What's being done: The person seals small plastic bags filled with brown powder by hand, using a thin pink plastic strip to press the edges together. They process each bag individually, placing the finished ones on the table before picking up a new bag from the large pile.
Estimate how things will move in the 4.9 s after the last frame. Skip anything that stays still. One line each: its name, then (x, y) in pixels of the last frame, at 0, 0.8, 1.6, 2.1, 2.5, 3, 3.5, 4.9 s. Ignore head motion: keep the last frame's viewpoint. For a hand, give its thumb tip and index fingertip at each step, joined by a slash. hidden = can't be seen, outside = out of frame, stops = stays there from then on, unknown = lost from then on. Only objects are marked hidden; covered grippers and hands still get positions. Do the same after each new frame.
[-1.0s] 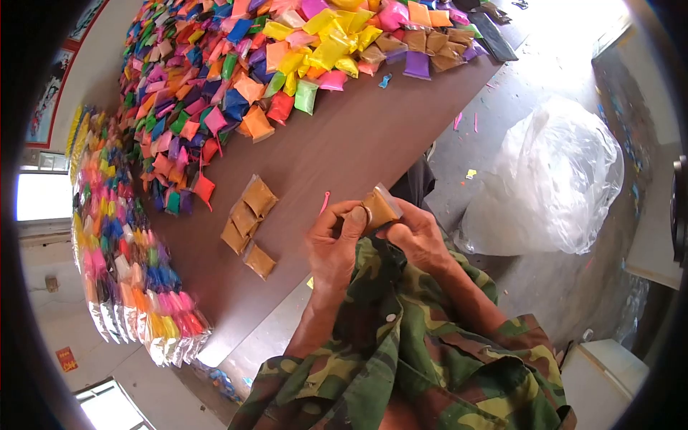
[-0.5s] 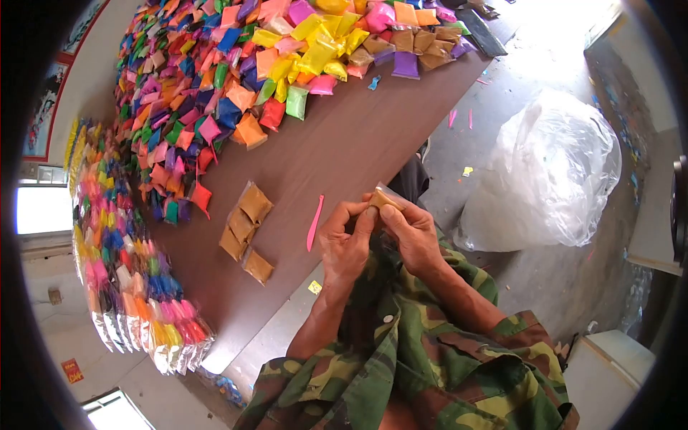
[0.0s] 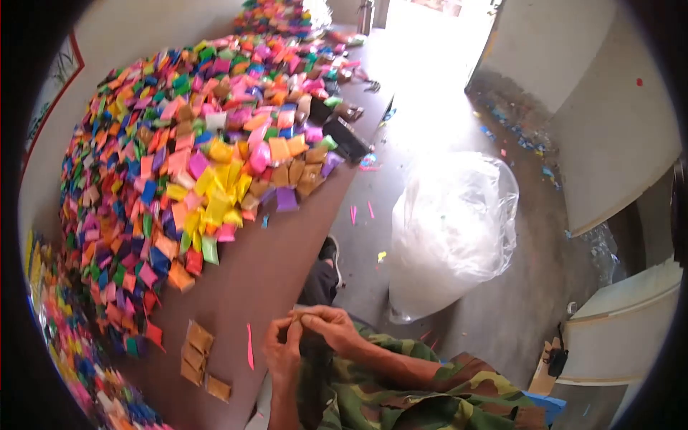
small bag of brown powder: (300, 317) (298, 321) (277, 328) (276, 336) (276, 327) (278, 321) (279, 322) (273, 340)
left hand: (297, 323)/(295, 322) (295, 326)/(295, 326) (274, 331)/(277, 332) (265, 330)/(267, 331) (272, 330)/(274, 331) (277, 334)/(278, 333) (277, 336)/(277, 335) (263, 338)/(268, 336)
right hand: (307, 317)/(295, 312) (305, 321)/(295, 316) (286, 325)/(277, 325) (281, 326)/(271, 325) (281, 322)/(272, 322) (280, 318)/(272, 317) (283, 321)/(275, 316) (278, 336)/(270, 332)

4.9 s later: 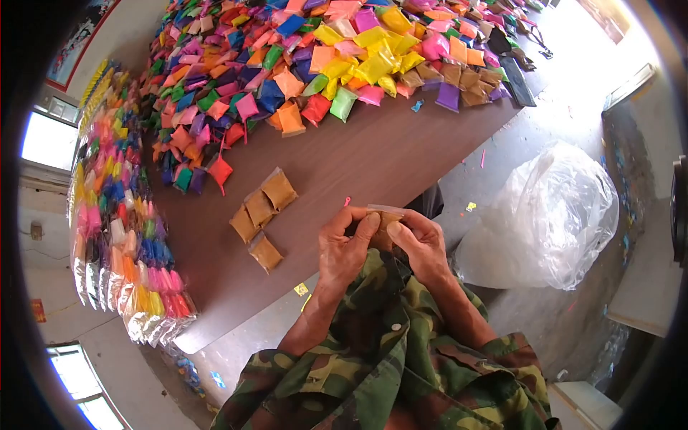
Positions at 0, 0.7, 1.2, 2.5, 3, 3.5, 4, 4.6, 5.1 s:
small bag of brown powder: (384, 227) (383, 235) (380, 235) (374, 235) (366, 236) (367, 236) (368, 228) (369, 231) (365, 247)
left hand: (378, 219)/(381, 220) (374, 218)/(374, 223) (371, 220)/(373, 223) (364, 218)/(366, 223) (357, 224)/(358, 231) (356, 219)/(359, 222) (354, 216)/(358, 214) (364, 225)/(365, 224) (366, 228)/(368, 230)
right hand: (391, 225)/(382, 216) (415, 202)/(408, 189) (632, 220)/(636, 202) (642, 326)/(656, 289) unknown

